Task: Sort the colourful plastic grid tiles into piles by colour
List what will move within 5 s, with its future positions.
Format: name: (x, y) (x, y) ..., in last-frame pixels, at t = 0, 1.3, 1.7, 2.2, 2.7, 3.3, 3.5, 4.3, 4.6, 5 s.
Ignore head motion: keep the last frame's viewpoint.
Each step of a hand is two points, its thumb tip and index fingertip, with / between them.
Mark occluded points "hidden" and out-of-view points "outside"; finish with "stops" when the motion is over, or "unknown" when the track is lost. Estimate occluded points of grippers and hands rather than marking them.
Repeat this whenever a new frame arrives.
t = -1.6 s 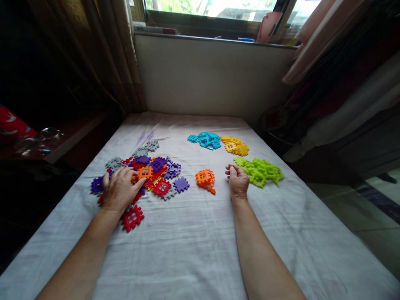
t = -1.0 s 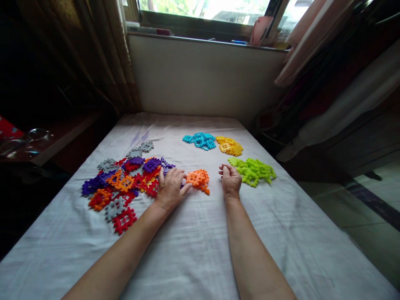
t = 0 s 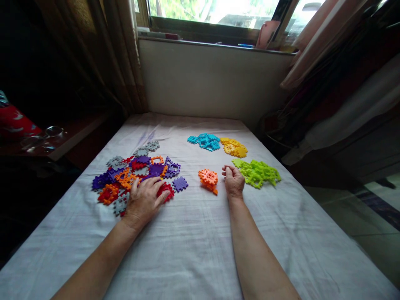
orange window tile: hidden (160, 163) (198, 167) (203, 169) stops
orange square frame tile: (157, 161) (157, 161) (157, 161) (157, 161) (159, 158) (162, 151) (190, 163) (195, 175) stops
orange lattice tile: (128, 180) (128, 180) (128, 180) (128, 180) (128, 180) (128, 180) (128, 180) (125, 176) (124, 175) (152, 170)
left hand: (168, 191)/(165, 184) (161, 170)/(159, 164) (198, 170)/(194, 167) (188, 167)/(187, 165) (158, 161)/(156, 161) (164, 156)/(162, 155) (189, 168)/(188, 168) (146, 172)/(145, 167) (128, 178)/(121, 173) (151, 173)/(151, 170)

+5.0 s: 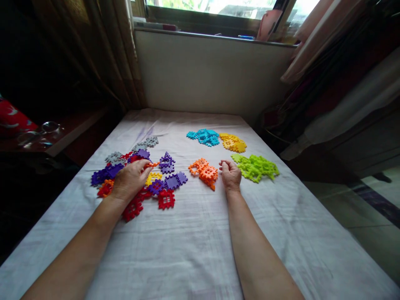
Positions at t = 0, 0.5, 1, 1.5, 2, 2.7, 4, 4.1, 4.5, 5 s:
orange lattice tile: (151, 166) (194, 170) (193, 171) (193, 171) (193, 171) hidden hidden hidden hidden hidden
orange grid tile: (132, 170) (132, 170) (132, 170) (130, 177) (140, 168) (202, 168) (198, 169) (198, 169) hidden hidden
orange grid tile: (106, 187) (106, 187) (106, 187) (106, 187) (106, 187) (106, 187) (119, 179) (127, 178) (190, 169) (194, 170)
left hand: (149, 168)/(150, 166) (198, 171)/(197, 172) (172, 170)/(172, 166) (136, 179)/(130, 175) (137, 168)/(136, 170) (204, 174)/(202, 172) (125, 182)/(122, 172) (133, 180)/(132, 170) (194, 172)/(194, 164) (187, 181)/(182, 165)
right hand: (224, 162)/(219, 162) (224, 162)/(219, 161) (223, 162)/(219, 161) (223, 163)/(219, 162) (223, 162)/(219, 162) (223, 162)/(218, 162) (223, 163)/(218, 163) (222, 163)/(218, 163) (222, 163)/(217, 163) (203, 168)/(208, 156)

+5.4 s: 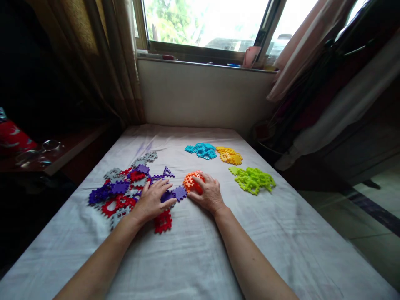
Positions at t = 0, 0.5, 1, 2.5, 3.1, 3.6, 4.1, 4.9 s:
pile of orange tiles: (194, 182) (179, 160) (171, 149) stops
solid purple square tile: (180, 193) (180, 193) (180, 193) (180, 193) (180, 193) (179, 202) (182, 198) (182, 197)
mixed pile of red, grey and purple tiles: (131, 193) (138, 191) (140, 194) (137, 196) (147, 200) (151, 200) (149, 198) (151, 195)
left hand: (175, 199)/(173, 186) (141, 179)/(142, 179) (140, 178)/(142, 181) (87, 168)/(104, 169) (132, 180)/(135, 177) (143, 177)/(143, 173) (142, 244)/(145, 205) (107, 184)/(108, 181)
right hand: (188, 194)/(191, 179) (175, 167)/(177, 157) (168, 153)/(172, 143) (148, 166)/(150, 157) (171, 187)/(168, 180) (170, 215)/(170, 194) (186, 204)/(183, 196) (187, 204)/(186, 194)

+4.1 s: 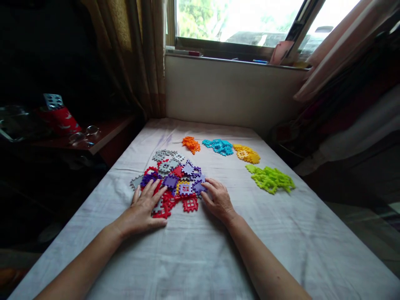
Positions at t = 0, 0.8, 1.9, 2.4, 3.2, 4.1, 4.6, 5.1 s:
solid purple square tile: (199, 187) (199, 186) (220, 170) stops
purple window tile: (184, 188) (184, 188) (184, 188) (191, 183) (229, 173) stops
yellow frame tile: (184, 187) (184, 187) (184, 187) (184, 187) (184, 187) (188, 188) (214, 167) (228, 159)
left hand: (163, 221)/(167, 188) (136, 166)/(135, 164) unknown
right hand: (203, 192)/(200, 185) (203, 193)/(203, 184) (212, 177)/(212, 175) (194, 188)/(194, 181) (207, 179)/(205, 179) (192, 191)/(194, 189) (218, 168)/(220, 170) unknown

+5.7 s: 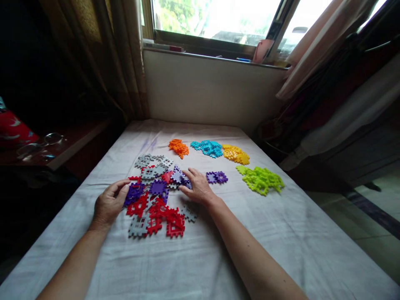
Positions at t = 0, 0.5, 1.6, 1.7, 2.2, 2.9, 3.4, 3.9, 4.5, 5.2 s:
solid purple square tile: (177, 177) (177, 188) (218, 171) (218, 170) (218, 170) hidden hidden hidden hidden hidden
solid purple square tile: (191, 186) (191, 186) (191, 186) (191, 186) (194, 184) (212, 173) stops
purple frame tile: hidden hidden (182, 194) (182, 194) (182, 194) (182, 194) (185, 190) (227, 175) (227, 179) (227, 179)
right hand: (180, 187)/(181, 173) (178, 193)/(175, 188) (218, 171)/(217, 168) (207, 178)/(205, 175) (197, 189)/(194, 183) (209, 173)/(207, 172) (184, 196)/(185, 184) (225, 178)/(228, 172) (185, 185)/(183, 176) (180, 189)/(182, 186)

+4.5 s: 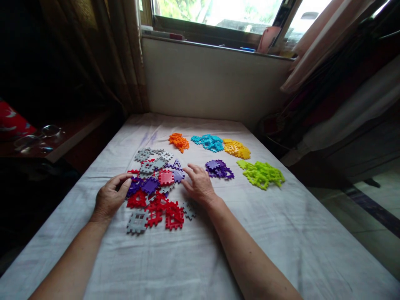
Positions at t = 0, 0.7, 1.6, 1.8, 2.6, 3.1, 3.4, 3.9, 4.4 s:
solid purple tile: (178, 176) (179, 176) (226, 168) (225, 168) (224, 168) (224, 168) hidden hidden hidden
dark purple square tile: (150, 186) (150, 186) (150, 186) (150, 186) (168, 188) (180, 177) (185, 172) (220, 175) (220, 176)
left hand: (129, 179)/(132, 176) (129, 179)/(132, 176) (129, 180)/(131, 177) (130, 180)/(132, 177) (137, 181)/(139, 176) (144, 187)/(142, 179) (144, 187)/(140, 182) (142, 187)/(141, 183) (137, 190)/(136, 189)
right hand: (185, 179)/(183, 170) (180, 183)/(182, 180) (226, 165)/(227, 167) (206, 166)/(204, 165) (163, 196)/(165, 185) (183, 178)/(179, 171) (192, 171)/(189, 167) (223, 168)/(221, 167) (204, 169)/(202, 169)

